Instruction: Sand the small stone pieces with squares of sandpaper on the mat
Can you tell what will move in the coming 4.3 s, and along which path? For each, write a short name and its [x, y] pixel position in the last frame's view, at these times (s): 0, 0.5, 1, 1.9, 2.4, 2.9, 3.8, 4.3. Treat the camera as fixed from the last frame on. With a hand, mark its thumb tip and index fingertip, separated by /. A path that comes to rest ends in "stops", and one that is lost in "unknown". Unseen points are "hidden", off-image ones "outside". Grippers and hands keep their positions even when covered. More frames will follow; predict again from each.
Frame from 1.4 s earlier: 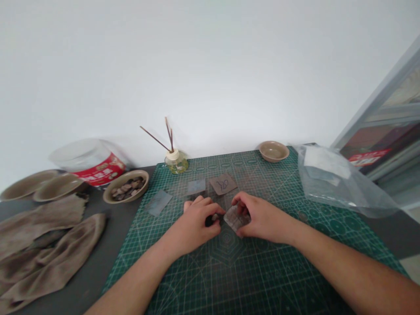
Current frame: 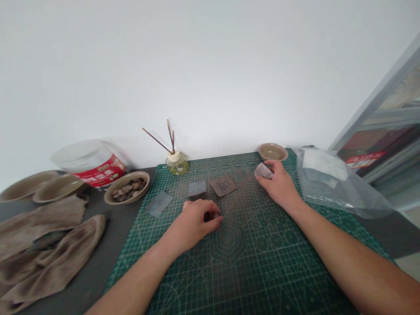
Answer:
small folded pinkish-gray sandpaper: [263, 171] [268, 180] stops
brown sandpaper square with gray backing: [224, 186] [221, 185] [232, 186] [230, 198] [229, 206] [235, 195] [233, 193] [228, 201]
left hand: [220, 218]/[219, 219] [217, 219]/[219, 217] [217, 214]/[220, 208] [215, 201]/[216, 207] [218, 206]/[216, 215] [213, 199]/[215, 190] [220, 208]/[218, 205] [220, 210]/[217, 209]
right hand: [257, 175]/[260, 164] [219, 202]/[224, 177] [234, 184]/[235, 186] [230, 201]/[228, 204] [232, 204]/[227, 208] [234, 208]/[231, 197] [231, 204]/[238, 184] [229, 211]/[228, 209]

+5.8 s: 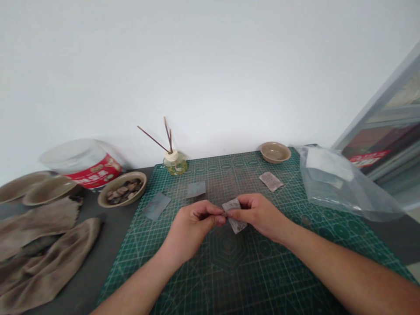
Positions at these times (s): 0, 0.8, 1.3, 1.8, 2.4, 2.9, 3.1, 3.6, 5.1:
small stone piece: [224, 214] [225, 214] [222, 212] [221, 214] [220, 214] [216, 205] [216, 204] [220, 207] [217, 203]
left hand: [222, 220]/[225, 218] [226, 220]/[226, 219] [227, 221]/[226, 211] [225, 219]/[224, 216] [225, 219]/[224, 215] [215, 208]/[222, 200] [217, 209]/[224, 200] [220, 211]/[223, 203] [219, 207]/[216, 206]
right hand: [227, 214]/[227, 217] [230, 204]/[231, 209] [227, 216]/[225, 214] [230, 218]/[223, 216] [231, 218]/[223, 217] [231, 214]/[237, 195] [230, 218]/[233, 201] [227, 214]/[230, 205] [233, 213]/[234, 201]

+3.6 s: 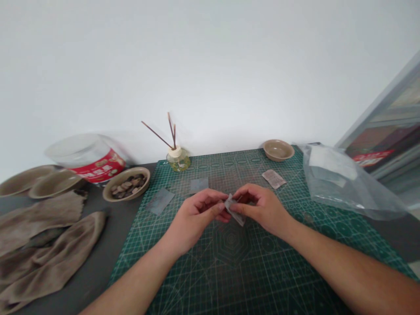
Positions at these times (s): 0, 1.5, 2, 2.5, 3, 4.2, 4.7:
brown sandpaper square with gray backing: [234, 210] [238, 209] [237, 213] [238, 220] [239, 208] [236, 219] [237, 220]
small stone piece: [224, 203] [221, 199] [223, 208] [225, 210] [226, 209] [226, 212] [227, 214]
left hand: [225, 206]/[227, 199] [223, 203]/[220, 201] [227, 210]/[222, 209] [228, 215]/[227, 211] [228, 212]/[223, 212] [229, 218]/[229, 221] [227, 219]/[229, 221]
right hand: [231, 210]/[234, 201] [236, 209]/[237, 197] [233, 224]/[235, 217] [230, 218]/[241, 195] [231, 227]/[238, 204] [232, 214]/[234, 206] [234, 216]/[235, 204]

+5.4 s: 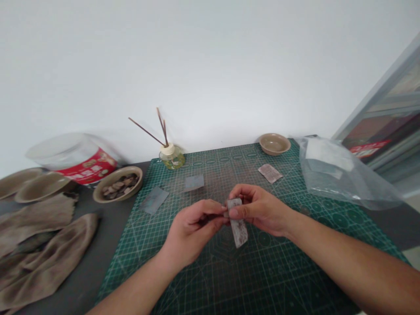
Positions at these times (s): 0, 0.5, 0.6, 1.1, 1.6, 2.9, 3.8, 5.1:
brown sandpaper square with gray backing: [237, 221] [239, 206] [239, 202] [235, 216] [238, 214] [229, 193] [236, 197] [239, 200]
small stone piece: [225, 213] [220, 203] [220, 200] [223, 207] [223, 206] [216, 197] [215, 197] [217, 201]
left hand: [224, 219]/[225, 215] [220, 208]/[217, 201] [219, 205]/[218, 195] [226, 213]/[224, 214] [222, 211]/[220, 211] [219, 205]/[216, 201] [217, 204]/[215, 199] [221, 207]/[217, 205]
right hand: [232, 216]/[233, 201] [234, 200]/[237, 192] [234, 195]/[236, 189] [230, 207]/[230, 195] [232, 206]/[231, 195] [231, 207]/[227, 186] [234, 205]/[236, 204] [235, 212]/[231, 200]

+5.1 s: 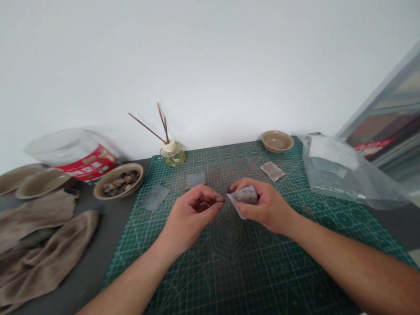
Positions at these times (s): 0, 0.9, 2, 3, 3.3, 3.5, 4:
brown sandpaper square with gray backing: [241, 198] [241, 189] [237, 195] [234, 203] [234, 201] [235, 199] [235, 219]
small stone piece: [219, 199] [216, 195] [225, 205] [220, 203] stops
left hand: [223, 205]/[219, 202] [220, 201]/[217, 199] [227, 212]/[226, 210] [223, 208]/[220, 207] stops
right hand: [237, 210]/[233, 198] [239, 197]/[236, 192] [238, 201]/[232, 193] [236, 204]/[225, 193] [237, 197]/[220, 193] [237, 201]/[220, 188] [226, 240]/[216, 187]

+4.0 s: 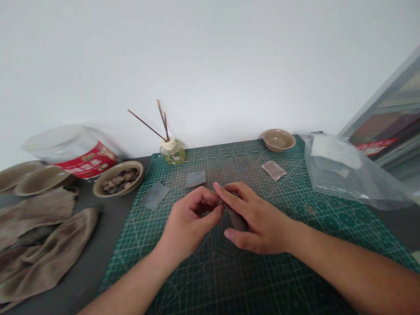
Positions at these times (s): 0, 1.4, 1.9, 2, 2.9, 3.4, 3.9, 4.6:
brown sandpaper square with gray backing: [236, 219] [228, 221] [229, 224] [233, 218] [230, 222] [226, 223] [234, 209] [241, 207]
small stone piece: [220, 204] [216, 204] [215, 207] [218, 203] [217, 204] [213, 205] [214, 199] [210, 192]
left hand: [225, 208]/[222, 207] [220, 209]/[218, 209] [219, 210]/[216, 212] [219, 211]/[216, 212] [219, 209]/[220, 208] [218, 210]/[221, 210] [219, 208]/[213, 207] [213, 200]/[209, 200]
right hand: [227, 239]/[217, 186] [222, 241]/[215, 184] [222, 246]/[214, 187] [221, 247]/[215, 187] [221, 247]/[213, 188] [220, 245]/[212, 190] [224, 232]/[219, 180] [230, 216]/[222, 179]

